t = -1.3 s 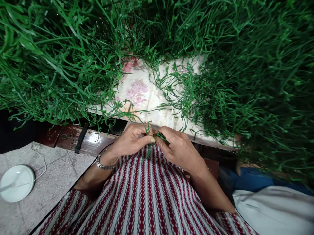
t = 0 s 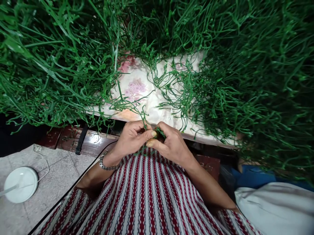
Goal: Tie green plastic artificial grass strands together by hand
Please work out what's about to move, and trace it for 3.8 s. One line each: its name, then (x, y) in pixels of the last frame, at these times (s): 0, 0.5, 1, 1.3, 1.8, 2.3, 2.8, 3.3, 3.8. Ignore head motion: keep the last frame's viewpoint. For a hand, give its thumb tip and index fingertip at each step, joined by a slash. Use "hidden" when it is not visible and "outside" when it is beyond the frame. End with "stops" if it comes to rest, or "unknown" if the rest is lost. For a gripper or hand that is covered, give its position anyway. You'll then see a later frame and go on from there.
green plastic grass sprig: (145, 125) (147, 129) (141, 120) (142, 115) (141, 116) (141, 120) (143, 110) (148, 114) (154, 119)
small bundle of green grass strands: (159, 134) (159, 145) (162, 135) (162, 133) (163, 132) (162, 136) (199, 152) outside hidden
left hand: (157, 131)/(152, 134) (156, 142)/(144, 147) (151, 130)/(145, 135) (155, 118)/(151, 124) (156, 115)/(152, 121) (155, 119)/(153, 125) (159, 114)/(155, 119) (161, 119)/(158, 124) (167, 129)/(162, 135)
right hand: (147, 139)/(160, 139) (152, 146)/(160, 151) (157, 134)/(157, 138) (159, 131)/(156, 129) (157, 135)/(157, 120) (156, 136)/(157, 138) (192, 150)/(189, 153) outside (250, 111)/(306, 74)

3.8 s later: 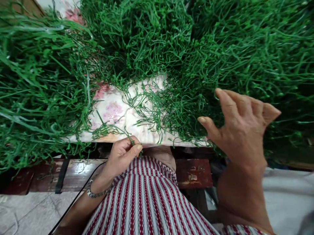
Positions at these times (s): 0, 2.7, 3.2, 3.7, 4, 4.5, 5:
green plastic grass sprig: (129, 138) (119, 139) (121, 147) (132, 154) (133, 166) (128, 176) (128, 163)
left hand: (141, 145)/(138, 152) (114, 140)/(111, 140) (112, 142)/(118, 139) (122, 150)/(127, 153) (125, 157)/(130, 161) (127, 167)/(123, 178) (124, 150)/(123, 157)

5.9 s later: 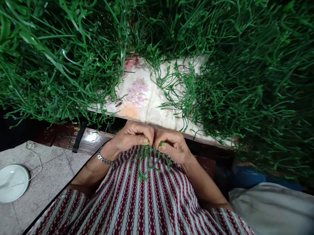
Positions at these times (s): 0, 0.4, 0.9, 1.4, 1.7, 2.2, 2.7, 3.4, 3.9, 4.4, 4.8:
green plastic grass sprig: (149, 155) (153, 145) (152, 142) (151, 145) (150, 143) (151, 140) (149, 148) (150, 154) (149, 158) (152, 148) (155, 157)
left hand: (152, 141)/(150, 146) (152, 131)/(149, 136) (151, 129)/(152, 132) (154, 129)/(153, 131) (153, 132)/(150, 132) (150, 131)/(147, 137) (152, 135)/(145, 142) (150, 136)/(147, 147) (149, 140)/(146, 151) (153, 139)/(144, 145) (150, 147)/(150, 152)
right hand: (159, 146)/(156, 148) (189, 125)/(184, 123) (155, 132)/(150, 132) (152, 137)/(155, 140) (152, 136)/(152, 136) (148, 137)/(152, 138) (152, 137)/(154, 142) (151, 142)/(150, 145) (154, 143)/(153, 148) (151, 140)/(156, 144) (155, 145)/(154, 151)

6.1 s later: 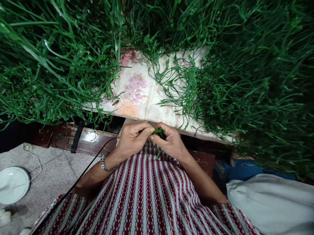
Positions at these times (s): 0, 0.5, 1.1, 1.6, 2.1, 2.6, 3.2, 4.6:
green plastic grass sprig: (156, 138) (156, 139) (163, 151) (161, 144) (158, 135) (156, 134) (153, 140) (144, 133)
left hand: (154, 129)/(154, 135) (153, 131)/(151, 138) (155, 139)/(155, 147) (159, 136)/(163, 132) (156, 133)/(162, 131) (156, 131)/(159, 128) (151, 121)/(146, 133) (155, 124)/(152, 137)
right hand: (150, 135)/(156, 137) (156, 140)/(154, 140) (162, 152)/(162, 155) (165, 145)/(163, 146) (153, 138)/(157, 138) (155, 136)/(158, 141) (155, 138)/(157, 144) (235, 93)/(258, 67)

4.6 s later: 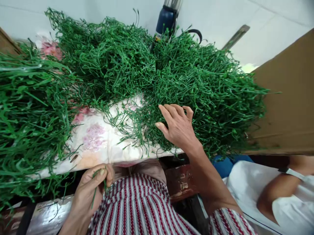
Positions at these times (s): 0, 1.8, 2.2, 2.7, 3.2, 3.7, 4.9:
tangled cluster of green grass strands: (132, 133) (133, 131) (127, 132) (127, 144) (123, 148) (122, 146) (114, 146)
left hand: (107, 167)/(109, 180) (126, 121)/(127, 127) (116, 133)/(116, 140) (114, 159)/(112, 167) (103, 156)/(101, 163) (100, 152)/(97, 157) (89, 145)/(88, 143)
right hand: (155, 123)/(159, 107) (167, 158)/(168, 157) (159, 167)/(156, 164) (154, 187)/(147, 189) (133, 160)/(129, 159) (138, 153)/(133, 151) (128, 141)/(123, 139)

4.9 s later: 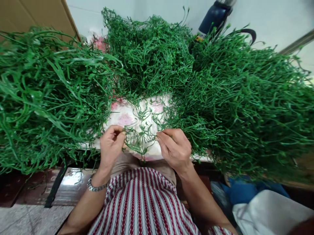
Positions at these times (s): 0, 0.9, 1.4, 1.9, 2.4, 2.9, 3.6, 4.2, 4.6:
tangled cluster of green grass strands: (139, 138) (143, 145) (150, 136) (148, 136) (150, 137) (146, 139) (149, 137) (149, 145) (152, 141)
left hand: (124, 132)/(123, 130) (138, 144)/(141, 146) (142, 153)/(145, 159) (143, 150)/(143, 158) (143, 140)/(148, 143) (145, 150)/(145, 158) (145, 146)/(143, 155) (143, 138)/(146, 135) (143, 135)/(150, 132)
right hand: (160, 136)/(158, 134) (140, 146)/(137, 137) (152, 152)/(155, 155) (151, 151)/(156, 151) (154, 145)/(152, 134) (152, 147)/(158, 151) (150, 146)/(153, 150) (152, 135)/(152, 142) (158, 132)/(157, 139)

